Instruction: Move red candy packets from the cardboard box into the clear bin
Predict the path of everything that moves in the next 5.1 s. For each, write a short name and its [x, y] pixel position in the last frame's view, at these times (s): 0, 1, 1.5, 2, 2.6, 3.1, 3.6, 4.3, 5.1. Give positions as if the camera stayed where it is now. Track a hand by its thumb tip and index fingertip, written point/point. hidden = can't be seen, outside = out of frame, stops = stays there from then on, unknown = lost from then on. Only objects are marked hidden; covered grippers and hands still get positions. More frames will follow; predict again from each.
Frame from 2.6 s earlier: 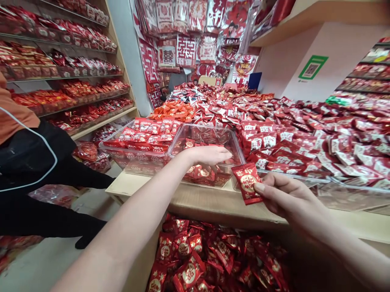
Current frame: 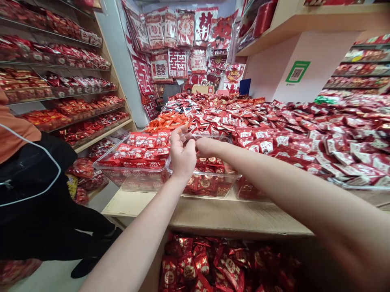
red candy packet with gold emblem: hidden hidden [276, 233] [289, 229] [272, 242] [274, 222] [276, 203] [217, 176] [187, 163]
red candy packet with gold emblem: hidden hidden [245, 234] [235, 205] [238, 228] [242, 237] [229, 216] [231, 221] [228, 221]
left hand: [192, 141]/[187, 128] [247, 239]/[265, 237] [276, 267]/[267, 207] [249, 215]/[247, 191] [265, 245]/[247, 224] [274, 266]/[258, 239] [246, 211]/[238, 212] [256, 234]/[244, 218] [250, 231]/[242, 214]
right hand: [197, 158]/[196, 154] [243, 277]/[224, 268] [266, 240]/[254, 215] [276, 196]/[257, 191] [272, 241]/[252, 209] unknown

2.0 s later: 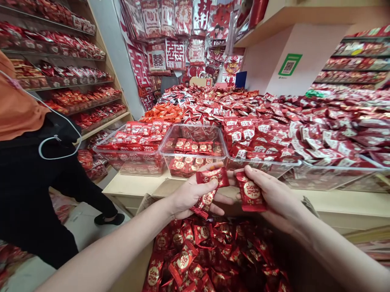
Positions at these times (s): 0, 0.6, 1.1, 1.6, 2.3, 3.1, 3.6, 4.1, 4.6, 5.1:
red candy packet with gold emblem: [251, 193] [238, 204] [241, 189] [243, 174] [202, 158] [179, 150] hidden hidden hidden hidden
red candy packet with gold emblem: [212, 178] [213, 195] [216, 200] [207, 186] [210, 192] [207, 191] [202, 166] [218, 183] [209, 176] [211, 173]
red candy packet with gold emblem: [205, 202] hidden hidden hidden hidden hidden [190, 195] [191, 195] [191, 194] [191, 201]
left hand: [221, 183]/[224, 168] [231, 205]/[221, 192] [235, 217]/[227, 201] [219, 180]/[215, 184] [227, 198]/[221, 190] [222, 196]/[219, 186] [202, 166]/[208, 160] [216, 181]/[210, 175] [209, 172]/[207, 165] [214, 178]/[205, 177]
right hand: [244, 169]/[232, 167] [238, 202]/[228, 182] unknown

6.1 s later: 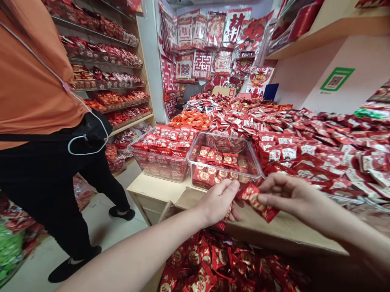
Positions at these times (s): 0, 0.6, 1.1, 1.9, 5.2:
red candy packet with gold emblem: [225, 217] hidden hidden [221, 206] hidden
left hand: [244, 188]/[239, 198] [245, 198]/[241, 201] [245, 203]/[242, 202] [215, 166]/[233, 170] outside/[232, 269]
right hand: [255, 202]/[259, 201] [215, 165]/[215, 160] [214, 171]/[214, 174] [232, 196]/[231, 204] outside/[246, 286]

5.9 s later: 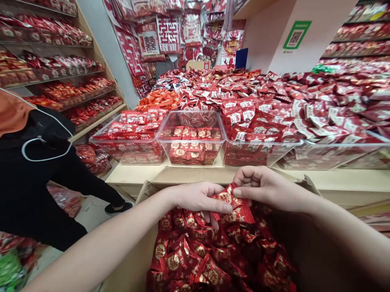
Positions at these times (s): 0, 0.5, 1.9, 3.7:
red candy packet with gold emblem: [229, 195] [229, 170] hidden hidden
red candy packet with gold emblem: [236, 214] [236, 193] [219, 166] [214, 177]
left hand: [234, 212]/[232, 210] [234, 199]/[240, 185] [217, 173]/[220, 158] [220, 186]/[217, 155]
right hand: [234, 195]/[238, 191] [247, 175]/[244, 174] [225, 185]/[229, 174] unknown

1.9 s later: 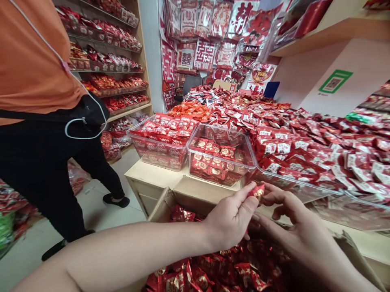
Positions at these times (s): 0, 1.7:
red candy packet with gold emblem: [257, 193] [248, 203]
left hand: [257, 200]/[256, 184] [257, 215]/[251, 179]

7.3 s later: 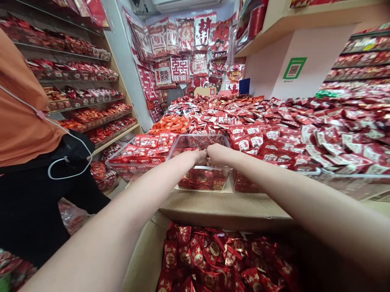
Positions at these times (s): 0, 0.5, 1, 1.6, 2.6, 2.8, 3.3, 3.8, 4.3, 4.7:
red candy packet with gold emblem: hidden hidden hidden hidden hidden hidden [237, 248] [230, 204] hidden hidden
red candy packet with gold emblem: hidden hidden hidden hidden hidden [213, 253] [212, 241] [213, 255] [214, 250] [211, 243]

